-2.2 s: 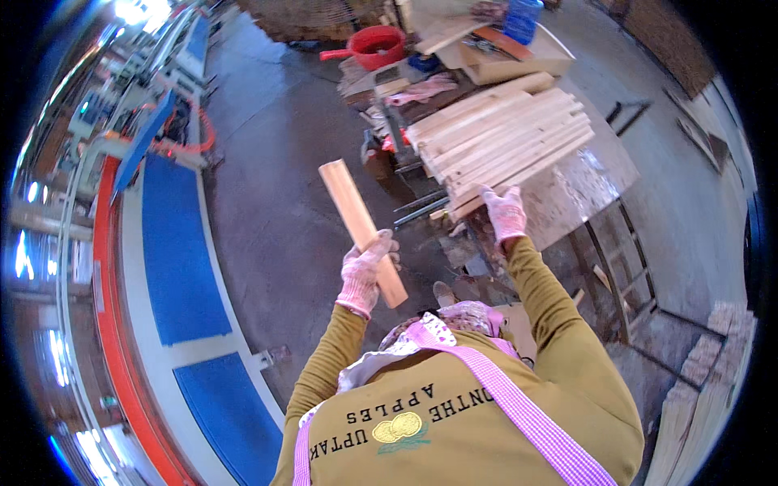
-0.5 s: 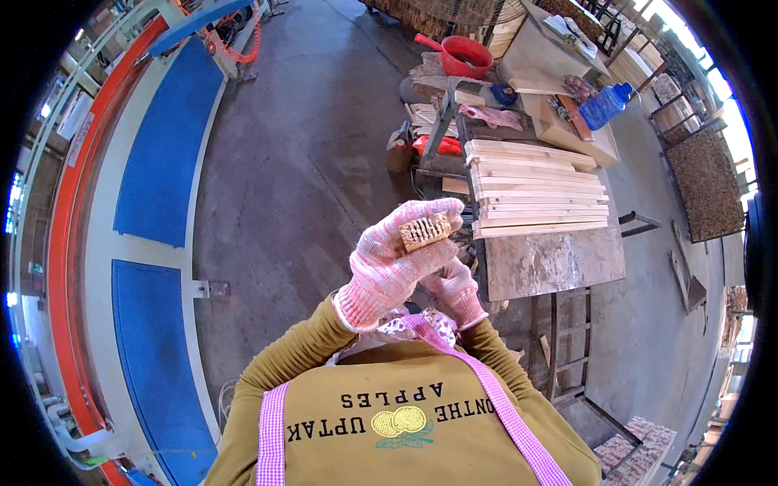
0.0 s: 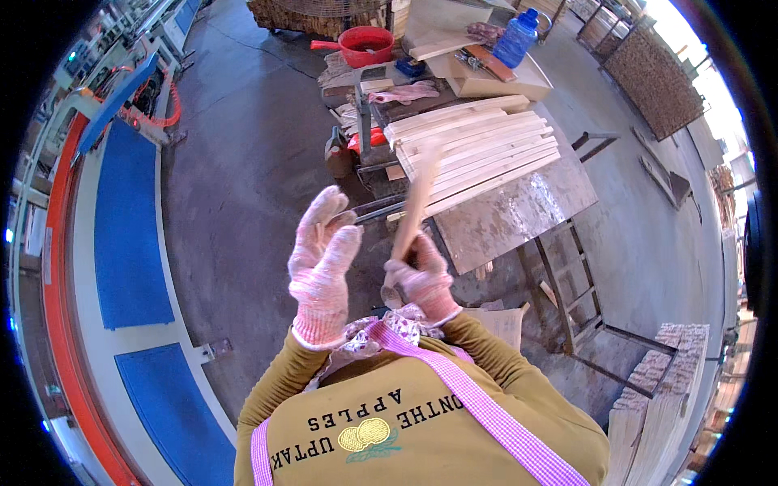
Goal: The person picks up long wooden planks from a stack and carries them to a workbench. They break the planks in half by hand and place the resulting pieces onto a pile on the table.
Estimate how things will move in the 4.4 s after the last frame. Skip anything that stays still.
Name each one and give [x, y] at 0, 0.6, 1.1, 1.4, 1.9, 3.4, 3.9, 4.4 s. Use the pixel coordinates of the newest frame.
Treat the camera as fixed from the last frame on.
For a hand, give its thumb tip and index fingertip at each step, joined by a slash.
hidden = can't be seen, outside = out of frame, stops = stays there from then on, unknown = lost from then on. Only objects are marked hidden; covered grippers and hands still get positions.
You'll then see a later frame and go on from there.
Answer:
short light wooden plank: [413, 213] [475, 197] [488, 194] [488, 194] hidden hidden hidden hidden
left hand: [344, 229]/[330, 195] [391, 236]/[383, 223] [432, 195]/[419, 196] [436, 198]/[420, 198] [294, 303]/[309, 303] outside outside outside
right hand: [392, 261]/[404, 232] [451, 203]/[476, 199] [457, 212]/[481, 204] [461, 204]/[484, 200] [410, 246]/[406, 234] [243, 466]/[242, 460] [225, 456]/[228, 443] [231, 456]/[230, 441]

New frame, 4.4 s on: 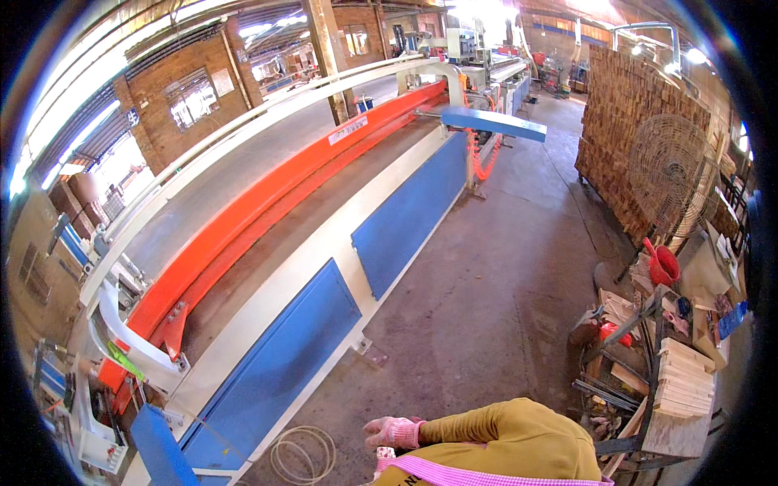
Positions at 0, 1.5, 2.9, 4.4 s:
right hand: [368, 447]/[368, 433] [375, 458]/[374, 442] [373, 458]/[371, 443] [516, 478]/[522, 468]

